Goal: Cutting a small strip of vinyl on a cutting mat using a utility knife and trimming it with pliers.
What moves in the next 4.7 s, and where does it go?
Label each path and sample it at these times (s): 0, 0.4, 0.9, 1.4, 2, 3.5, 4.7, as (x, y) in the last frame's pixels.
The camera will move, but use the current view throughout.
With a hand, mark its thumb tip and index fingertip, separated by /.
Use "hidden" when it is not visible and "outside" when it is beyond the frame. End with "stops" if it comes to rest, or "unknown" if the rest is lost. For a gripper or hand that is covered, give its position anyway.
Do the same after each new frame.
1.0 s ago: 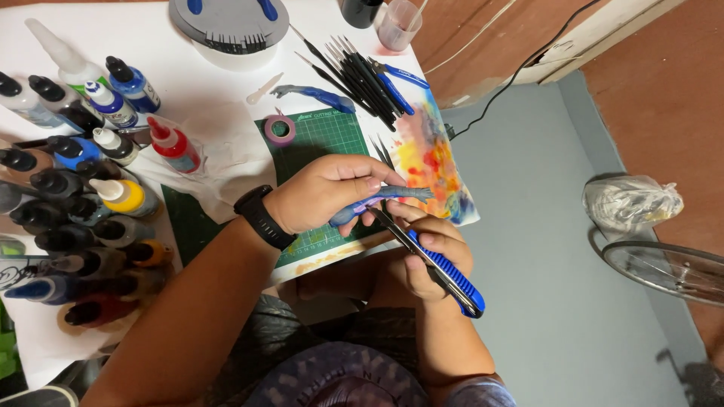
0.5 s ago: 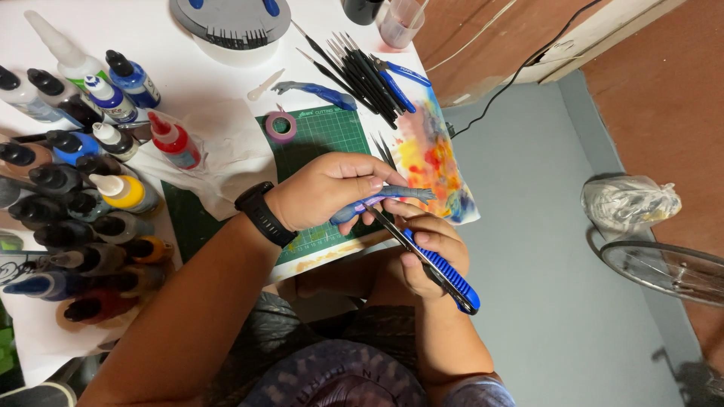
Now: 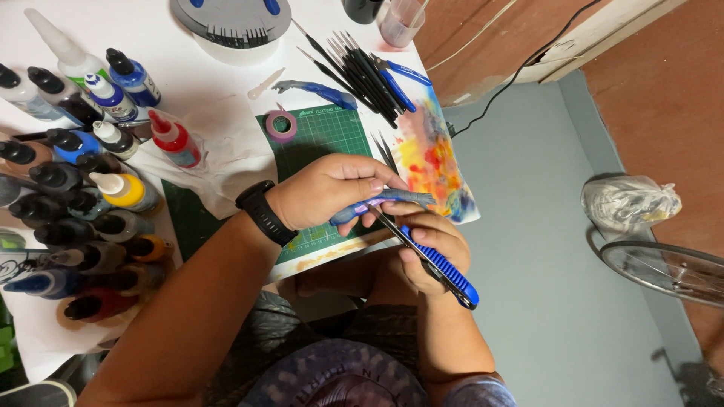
blue figurine arm with pink tape: (381, 197) (381, 198) (382, 202) (381, 204) (382, 205) (383, 163) (379, 158)
left hand: (377, 187)/(401, 186) (376, 187)/(400, 189) (377, 191)/(400, 192) (379, 194)/(401, 196) (376, 196)/(399, 198) (377, 166)/(397, 153) (374, 162)/(392, 147)

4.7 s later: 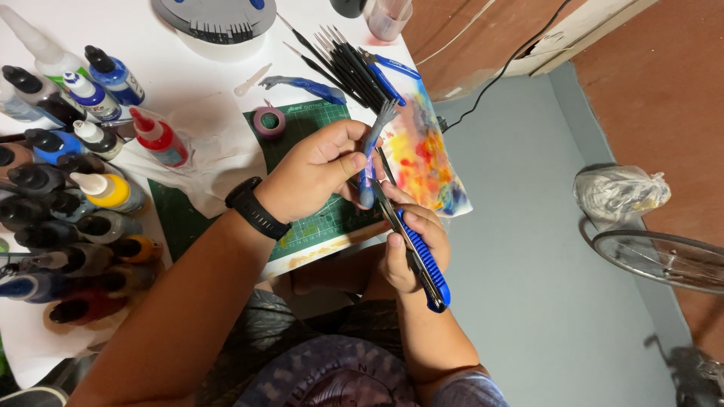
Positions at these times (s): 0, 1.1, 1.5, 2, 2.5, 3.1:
blue figurine arm with pink tape: (369, 153) (369, 156) (370, 158) (369, 157) (347, 125) (349, 124)
blue and black utility knife: (416, 251) (426, 255) (432, 256) (434, 253) (420, 191) (408, 168)
left hand: (364, 157)/(382, 141) (365, 158)/(384, 142) (365, 160)/(385, 146) (364, 159)/(384, 146) (345, 134)/(357, 116) (347, 137)/(359, 128)
right hand: (394, 235)/(406, 218) (403, 242)/(415, 223) (405, 242)/(416, 223) (409, 239)/(418, 221) (406, 172)/(406, 153) (415, 144)/(392, 128)

